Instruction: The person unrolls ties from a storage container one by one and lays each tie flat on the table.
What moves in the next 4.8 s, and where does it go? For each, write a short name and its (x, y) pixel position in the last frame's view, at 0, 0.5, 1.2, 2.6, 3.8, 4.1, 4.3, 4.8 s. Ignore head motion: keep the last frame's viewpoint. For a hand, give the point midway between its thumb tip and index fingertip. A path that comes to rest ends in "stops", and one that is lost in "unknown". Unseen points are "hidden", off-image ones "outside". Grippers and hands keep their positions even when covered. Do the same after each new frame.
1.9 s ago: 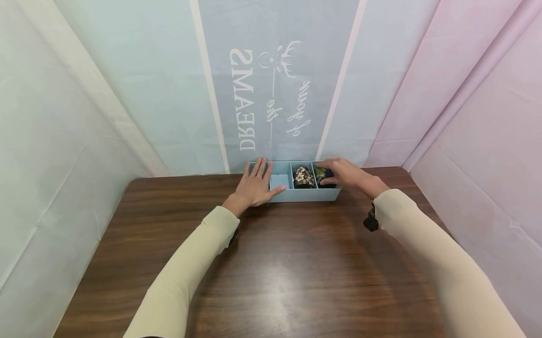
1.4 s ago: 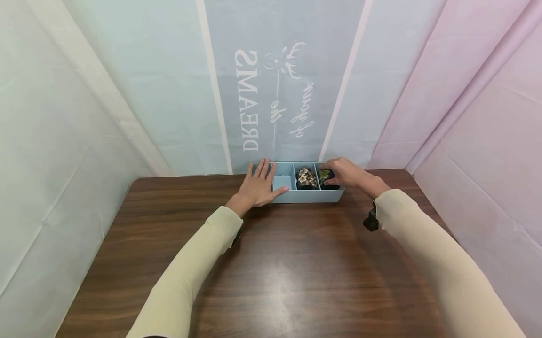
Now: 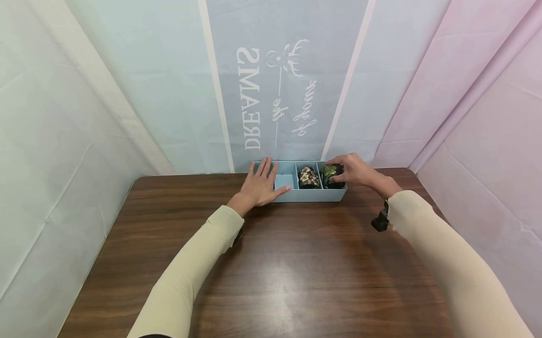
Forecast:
navy tie with green flowers: (333, 175) (335, 172) (333, 182) (305, 223) (301, 224) (301, 224) (302, 224) (307, 224)
left hand: (288, 174) (287, 175) (287, 175) (290, 211) (296, 223) stops
right hand: (332, 172) (337, 167) (333, 176) (308, 217) (301, 220) (301, 221) (302, 221) (309, 219)

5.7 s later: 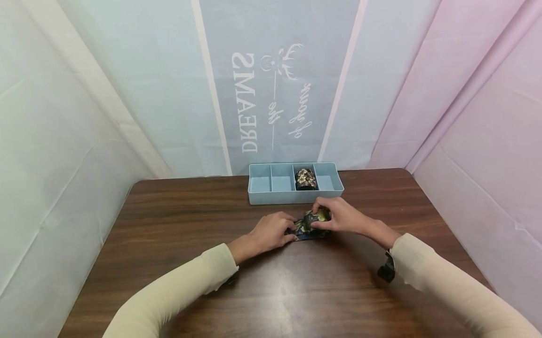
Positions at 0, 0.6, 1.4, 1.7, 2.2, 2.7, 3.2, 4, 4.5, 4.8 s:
navy tie with green flowers: (311, 224) (309, 226) (314, 228) (313, 227) (317, 227) (322, 227) stops
left hand: (301, 236) (295, 237) (290, 238) (288, 238) (300, 233) (314, 235) (313, 235) (309, 236) (307, 236) (304, 237)
right hand: (316, 222) (323, 220) (335, 222) (340, 221) (338, 221) (339, 222) (342, 222) (347, 221) (356, 219) (358, 220)

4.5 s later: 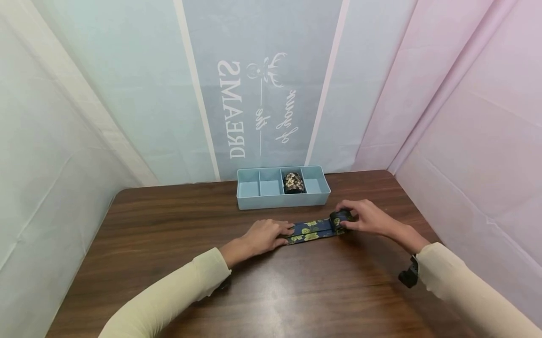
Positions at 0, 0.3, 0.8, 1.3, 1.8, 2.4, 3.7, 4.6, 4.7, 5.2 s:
navy tie with green flowers: (312, 230) (310, 231) (307, 231) (304, 231) (304, 231) (308, 230) (305, 232) (301, 232) stops
left hand: (296, 239) (293, 239) (286, 240) (280, 241) (283, 238) (307, 234) (301, 239) (293, 240) stops

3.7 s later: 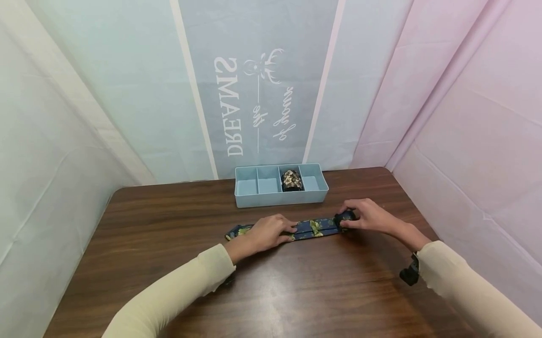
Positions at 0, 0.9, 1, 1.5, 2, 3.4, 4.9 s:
left hand: (299, 237) (292, 237) (292, 237) (288, 238) (284, 239) (309, 236) (291, 241)
right hand: (345, 221) (347, 221) (347, 222) (349, 219) (356, 217) (354, 220) (359, 220)

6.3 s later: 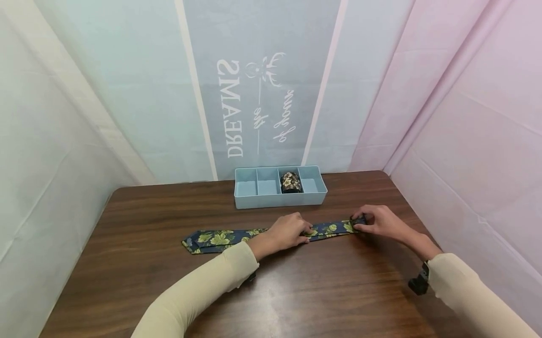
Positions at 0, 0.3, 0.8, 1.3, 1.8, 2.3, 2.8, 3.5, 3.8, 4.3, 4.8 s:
navy tie with green flowers: (284, 235) (282, 234) (281, 236) (279, 235) (277, 236) (276, 235) (273, 235) stops
left hand: (317, 240) (316, 239) (314, 240) (310, 240) (308, 239) (306, 239) (302, 238) (307, 236) (319, 233) stops
right hand: (361, 225) (364, 224) (366, 225) (368, 223) (371, 224) (373, 223) (376, 224) stops

